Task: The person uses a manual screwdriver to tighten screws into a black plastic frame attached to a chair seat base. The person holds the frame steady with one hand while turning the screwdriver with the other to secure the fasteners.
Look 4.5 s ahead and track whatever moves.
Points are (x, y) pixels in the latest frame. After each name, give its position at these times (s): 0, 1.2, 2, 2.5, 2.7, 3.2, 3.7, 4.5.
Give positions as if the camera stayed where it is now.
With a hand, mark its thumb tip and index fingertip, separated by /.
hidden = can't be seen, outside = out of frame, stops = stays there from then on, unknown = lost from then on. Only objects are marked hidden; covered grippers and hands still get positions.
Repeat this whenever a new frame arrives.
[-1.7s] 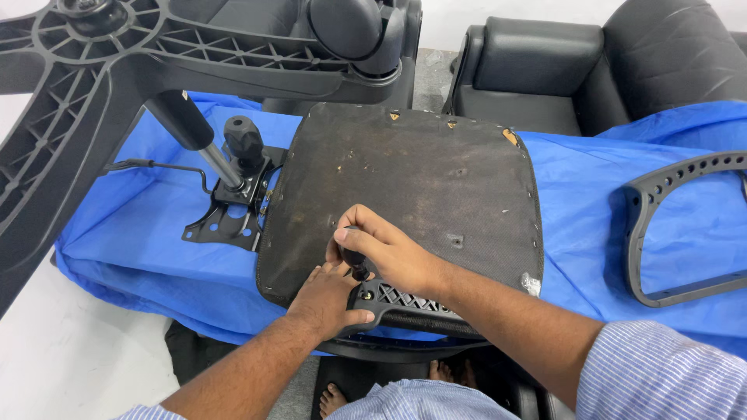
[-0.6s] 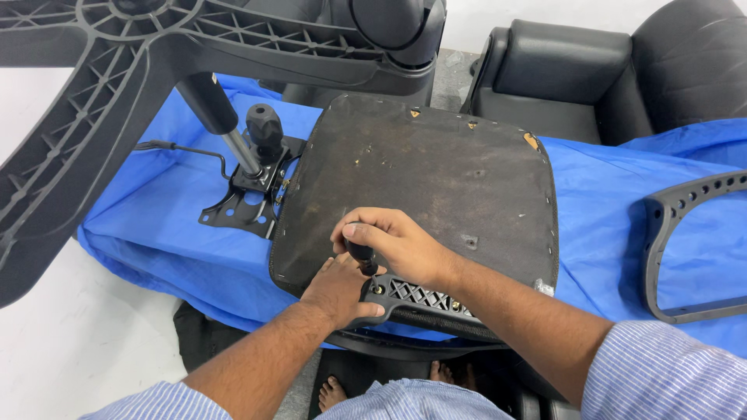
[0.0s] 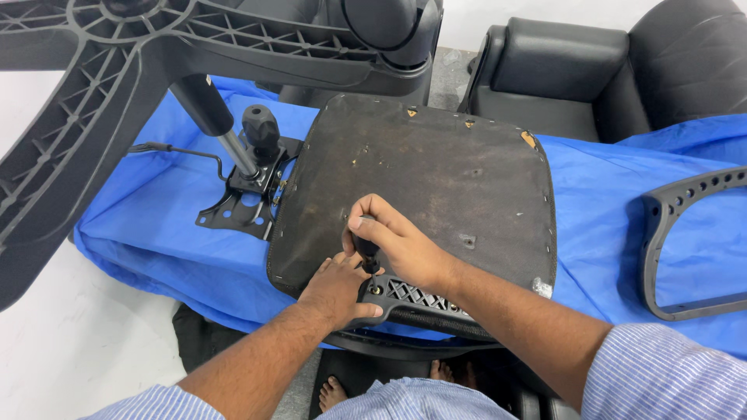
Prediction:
right hand: (357, 219)/(353, 232) (347, 232)/(339, 256) (357, 229)/(344, 244) (345, 229)/(339, 248) (351, 226)/(343, 247) (351, 232)/(348, 242) (353, 227)/(344, 236) (355, 220)/(350, 233)

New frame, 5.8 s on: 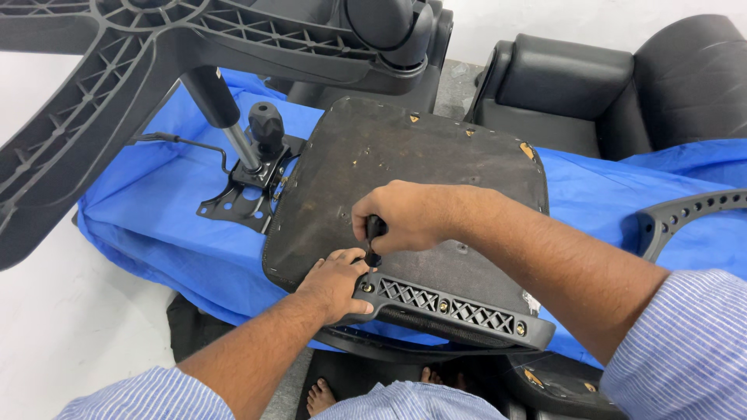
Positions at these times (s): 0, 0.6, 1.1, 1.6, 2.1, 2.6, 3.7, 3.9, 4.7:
black-handled screwdriver: (373, 238) (366, 240) (367, 237) (361, 240) (363, 236) (364, 234) (353, 244) (356, 243) (362, 232)
left hand: (369, 313)/(367, 267) (369, 314)/(367, 274) (371, 312)/(380, 266) (370, 328)/(379, 265) (371, 325)/(378, 263) stops
right hand: (379, 250)/(371, 242) (367, 254)/(355, 233) (367, 253)/(356, 234) (351, 252)/(354, 239) (356, 238)/(353, 217) (343, 220)/(350, 221) (341, 209)/(332, 235) (341, 210)/(335, 227) (355, 192)/(353, 202)

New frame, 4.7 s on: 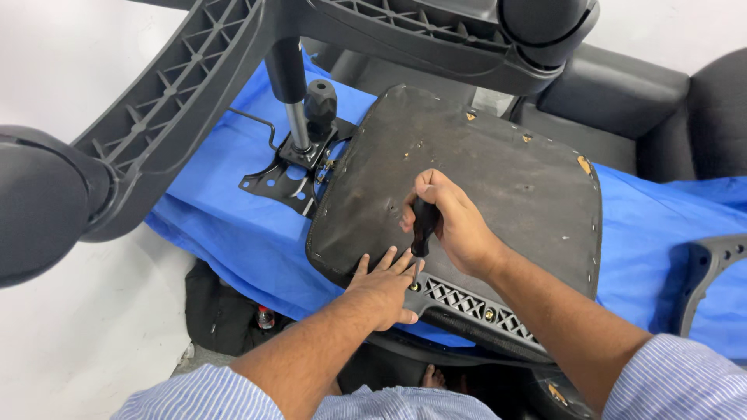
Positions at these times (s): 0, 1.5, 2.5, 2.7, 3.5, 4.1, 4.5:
black-handled screwdriver: (424, 229) (435, 240) (420, 237) (432, 237) (436, 234) (444, 237) (436, 238)
left hand: (414, 321)/(419, 259) (404, 316)/(411, 256) (413, 310)/(413, 255) (410, 310)/(412, 253) (410, 303)/(412, 245) stops
right hand: (423, 187)/(417, 197) (433, 206)/(417, 230) (421, 201)/(402, 223) (432, 200)/(414, 227) (438, 192)/(426, 206) (440, 203)/(431, 232) (437, 202)/(427, 216)

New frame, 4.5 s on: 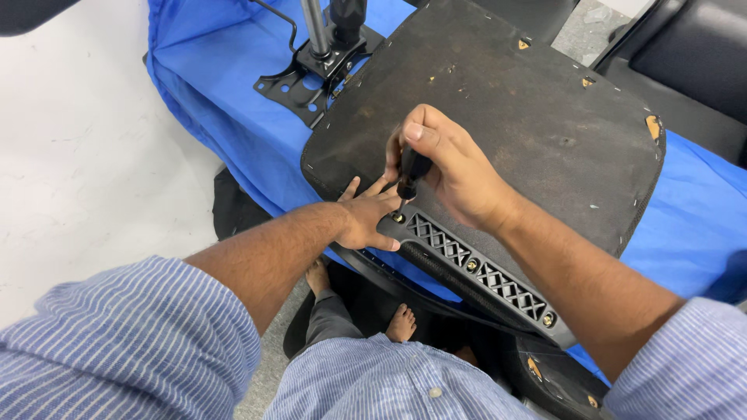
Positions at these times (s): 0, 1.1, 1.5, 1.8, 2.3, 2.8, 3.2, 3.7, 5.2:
black-handled screwdriver: (411, 171) (424, 167) (416, 162) (414, 172) (427, 174) (410, 166) (415, 159) (403, 165) (408, 160)
right hand: (415, 127)/(407, 146) (418, 120)/(411, 159) (429, 113)/(404, 143) (408, 132)/(397, 169) (422, 131)/(412, 176) (418, 115)/(405, 137) (408, 109)/(397, 143) (384, 154)/(393, 148) (399, 171)/(380, 144)

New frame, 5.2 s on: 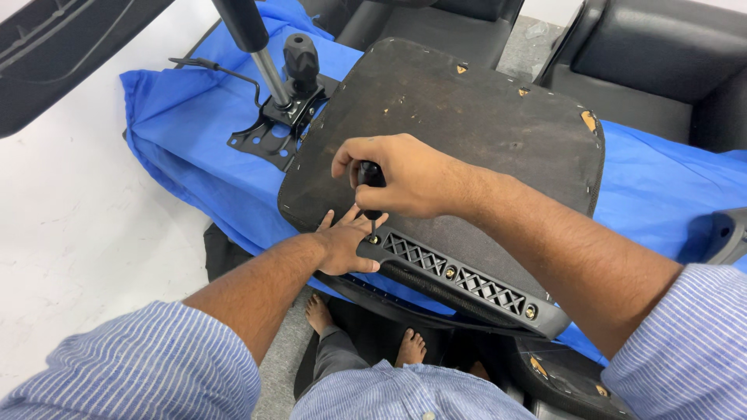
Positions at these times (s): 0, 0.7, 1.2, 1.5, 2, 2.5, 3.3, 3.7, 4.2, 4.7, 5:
right hand: (364, 198)/(344, 176) (358, 139)/(357, 166) (361, 143)/(352, 167) (350, 150)/(342, 181) (353, 154)/(354, 177) (361, 155)/(359, 166) (365, 146)/(357, 166) (362, 151)/(347, 173) (362, 144)/(355, 173) (352, 149)/(347, 177) (356, 143)/(344, 177)

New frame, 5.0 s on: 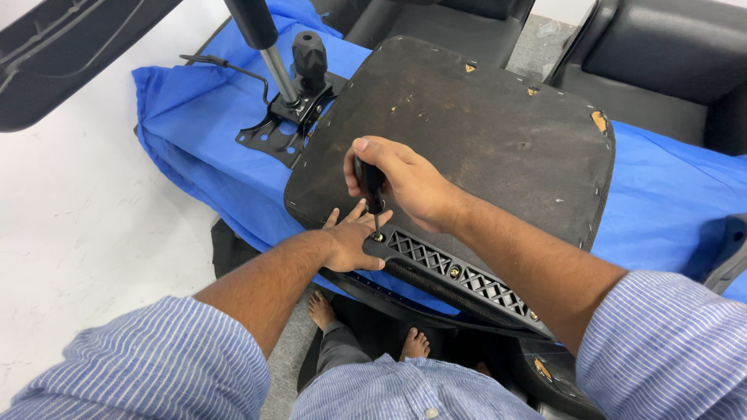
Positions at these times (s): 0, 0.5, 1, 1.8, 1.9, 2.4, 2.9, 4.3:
right hand: (361, 140)/(349, 174) (359, 145)/(352, 170) (361, 139)/(355, 166) (362, 141)/(357, 160) (362, 142)/(355, 162) (367, 136)/(357, 161) (361, 142)/(349, 166) (351, 147)/(347, 169)

